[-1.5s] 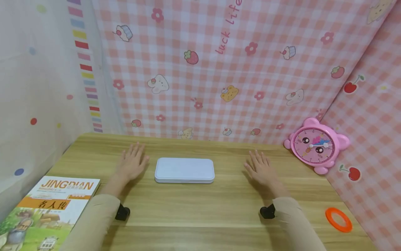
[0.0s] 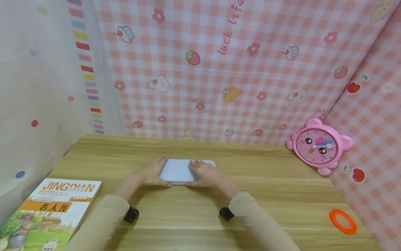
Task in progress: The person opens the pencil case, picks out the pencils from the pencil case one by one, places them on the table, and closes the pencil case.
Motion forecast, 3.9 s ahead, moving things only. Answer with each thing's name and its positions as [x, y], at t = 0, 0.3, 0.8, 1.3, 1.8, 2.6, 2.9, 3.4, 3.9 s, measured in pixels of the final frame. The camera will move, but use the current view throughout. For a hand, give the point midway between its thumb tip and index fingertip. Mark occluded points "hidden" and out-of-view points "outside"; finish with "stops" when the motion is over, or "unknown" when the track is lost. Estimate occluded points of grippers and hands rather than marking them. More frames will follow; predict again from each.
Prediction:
pale blue pencil case: [186, 172] [186, 171] [187, 172] [187, 172] [186, 170] [187, 164] stops
left hand: [172, 168] [171, 168] [170, 169] [167, 168] [166, 166] [166, 161] [166, 161] stops
right hand: [187, 173] [188, 174] [189, 174] [206, 170] [207, 158] [212, 143] [211, 144] [209, 151] [205, 165]

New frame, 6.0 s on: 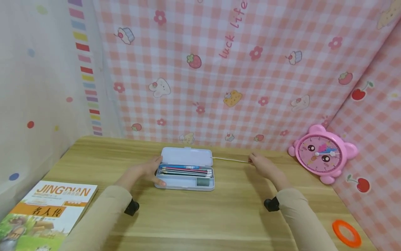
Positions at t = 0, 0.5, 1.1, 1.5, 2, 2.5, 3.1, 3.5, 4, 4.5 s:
right hand: [246, 161] [251, 160] [247, 161] [248, 160] [231, 161] [204, 170] [198, 171] [198, 172] [199, 171] [203, 168]

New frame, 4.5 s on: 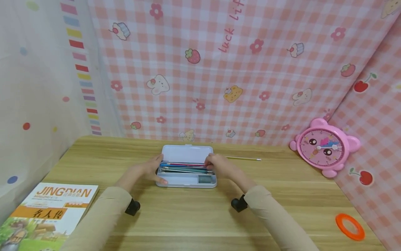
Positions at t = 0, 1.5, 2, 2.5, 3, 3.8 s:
red pencil: [190, 164] [242, 159] stops
right hand: [205, 165] [253, 159] [251, 160] [250, 160] [230, 158] [196, 169]

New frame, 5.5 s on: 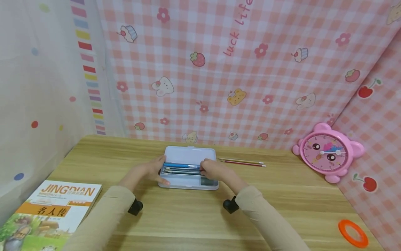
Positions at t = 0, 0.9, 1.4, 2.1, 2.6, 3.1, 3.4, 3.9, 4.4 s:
dark blue pencil: [187, 169] [215, 165] [243, 162] [246, 165] [245, 164] [252, 166] stops
right hand: [200, 170] [222, 164] [248, 163] [252, 166] [248, 165] [224, 165] [207, 168] [202, 170] [203, 170]

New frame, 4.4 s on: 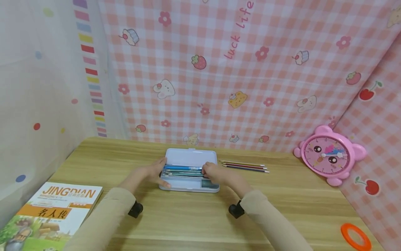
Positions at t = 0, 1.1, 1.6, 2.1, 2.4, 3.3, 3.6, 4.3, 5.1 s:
teal pencil: [187, 172] [221, 165] [242, 168] [246, 171] [246, 170] [253, 173] stops
dark green pencil: hidden hidden hidden hidden hidden [187, 175] [187, 175] [187, 174] [212, 169]
right hand: [204, 172] [234, 166] [251, 168] [255, 170] [255, 170] [221, 169] [207, 174] [206, 174] [226, 170]

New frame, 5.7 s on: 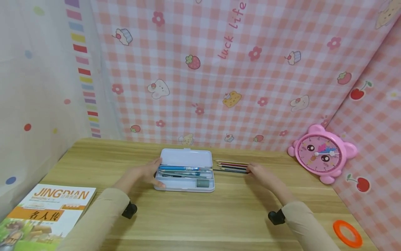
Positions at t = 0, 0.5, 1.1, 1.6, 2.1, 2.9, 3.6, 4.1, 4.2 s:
dark green pencil: [231, 172] [241, 174] [240, 173] [245, 175] stops
light teal pencil: [182, 175] [182, 175] [182, 175] [182, 175] [182, 175] [183, 174] [185, 171] [195, 166] [199, 165]
right hand: [245, 171] [253, 173] [249, 169] [220, 166] [204, 170] [200, 175] [203, 171] [215, 167] [218, 166]

